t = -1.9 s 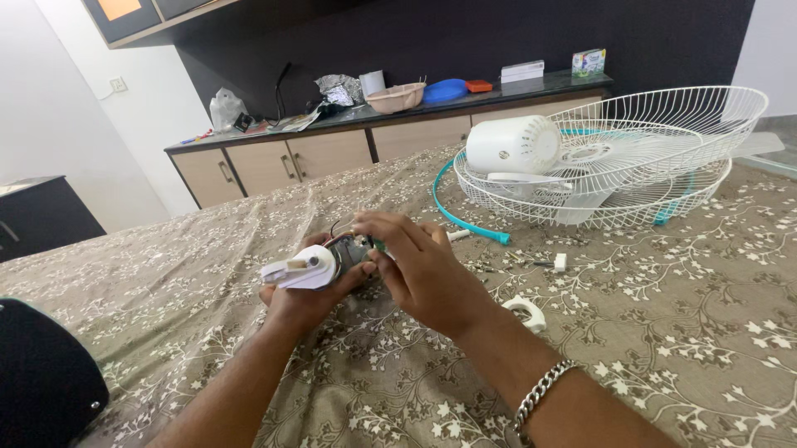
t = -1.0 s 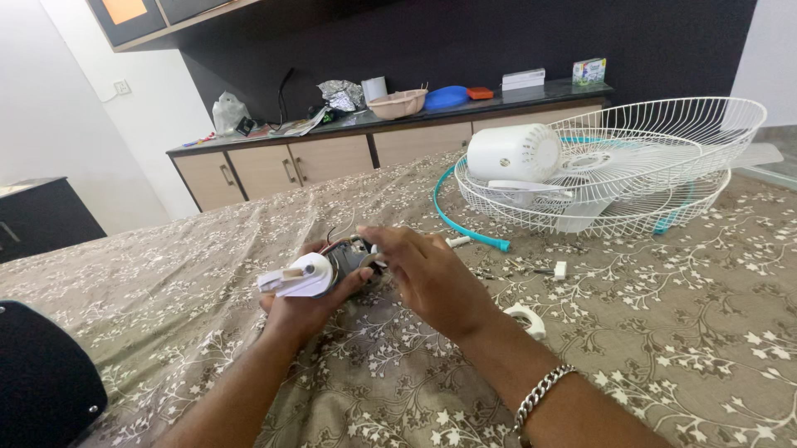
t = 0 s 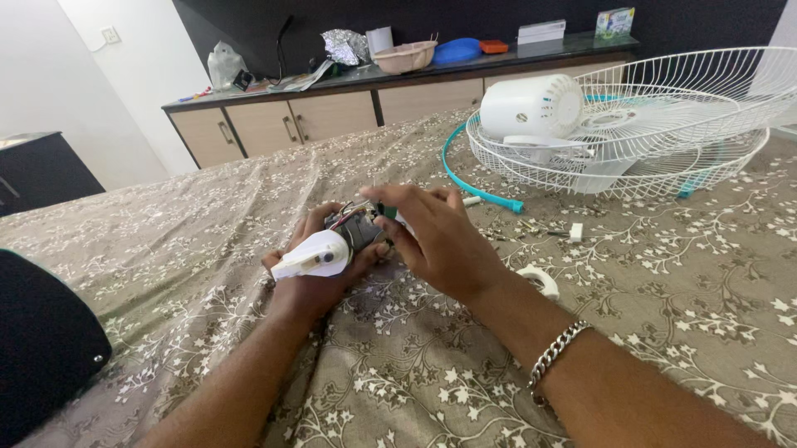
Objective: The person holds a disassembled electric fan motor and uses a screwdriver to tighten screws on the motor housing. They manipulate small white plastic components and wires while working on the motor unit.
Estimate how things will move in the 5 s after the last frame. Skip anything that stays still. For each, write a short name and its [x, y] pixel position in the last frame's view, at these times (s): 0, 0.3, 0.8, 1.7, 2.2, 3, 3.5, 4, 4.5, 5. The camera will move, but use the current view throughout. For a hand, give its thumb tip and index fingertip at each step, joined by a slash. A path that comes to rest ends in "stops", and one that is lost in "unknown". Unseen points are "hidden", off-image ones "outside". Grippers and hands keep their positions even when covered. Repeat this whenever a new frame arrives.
fan motor with white plastic bracket: [352, 231] [355, 238] [356, 238] [355, 232] [355, 237] [359, 239] [357, 240] [352, 243] [337, 252] [334, 257]
green-handled screwdriver: [386, 212] [412, 200] [431, 204] [420, 214] [436, 205] [455, 195] [421, 259] [411, 266] [408, 263] [405, 261]
left hand: [383, 255]/[336, 209] [380, 257]/[332, 218] [383, 261]/[333, 222] [377, 251]/[334, 220] [382, 257]/[335, 212] [376, 258]/[337, 221] [358, 251]/[304, 234] [342, 228]/[300, 233] [306, 219]/[337, 239] [310, 228]/[324, 248]
right hand: [383, 224]/[370, 188] [399, 212]/[408, 188] [416, 212]/[428, 195] [400, 226]/[413, 192] [389, 237]/[373, 203] [425, 201]/[436, 186] [398, 269]/[411, 215] [367, 281]/[393, 228] [355, 309]/[329, 260] [400, 266]/[408, 252]

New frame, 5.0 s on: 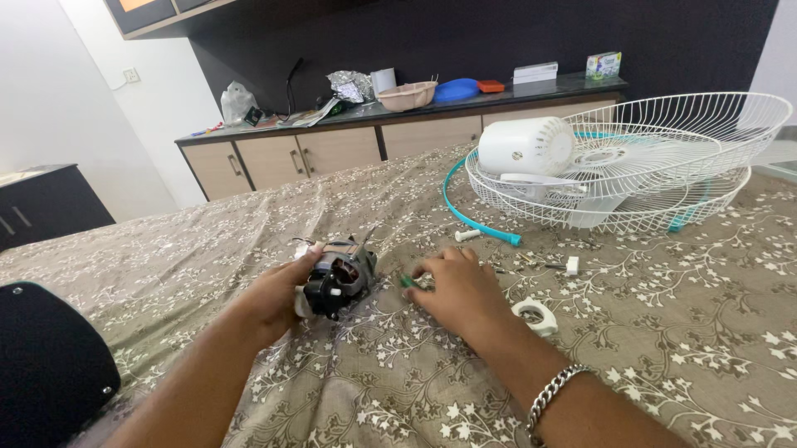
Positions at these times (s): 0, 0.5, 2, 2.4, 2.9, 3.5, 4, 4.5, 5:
green-handled screwdriver: [408, 281] hidden [463, 275] stops
left hand: [316, 248]/[329, 268] [326, 284]/[306, 260] [274, 272]/[261, 273] [296, 267]/[280, 271] [296, 294]/[280, 300] [307, 328]/[300, 297] [272, 284]/[280, 271] [299, 292]/[285, 251] [351, 333]/[330, 252]
right hand: [404, 286]/[411, 272] [434, 275]/[442, 262] [348, 348]/[333, 289] [355, 303]/[367, 279] [363, 290]/[371, 261] [357, 309]/[363, 271] [366, 302]/[373, 283] [371, 298]/[380, 284] [379, 295]/[387, 274]

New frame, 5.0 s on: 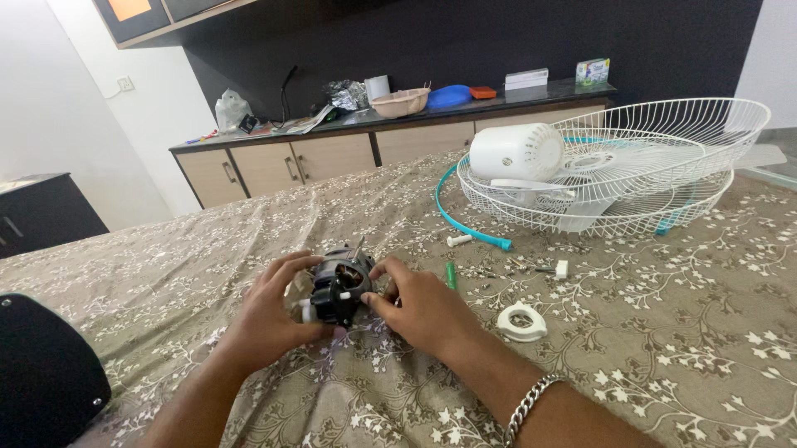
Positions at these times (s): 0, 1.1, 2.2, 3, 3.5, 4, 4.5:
white plastic oscillation knob pin: [460, 240] hidden [381, 267] [359, 287] stops
left hand: [341, 340]/[320, 260] [299, 292]/[278, 284] [352, 294]/[320, 251] [353, 309]/[339, 274] [352, 306]/[340, 272] [358, 309]/[340, 276] [350, 310]/[339, 273]
right hand: [368, 301]/[376, 280] [451, 259]/[443, 241] [385, 257]/[386, 263] [358, 288]/[362, 292] [360, 292]/[372, 289] [358, 299]/[366, 280] [369, 289]/[378, 296]

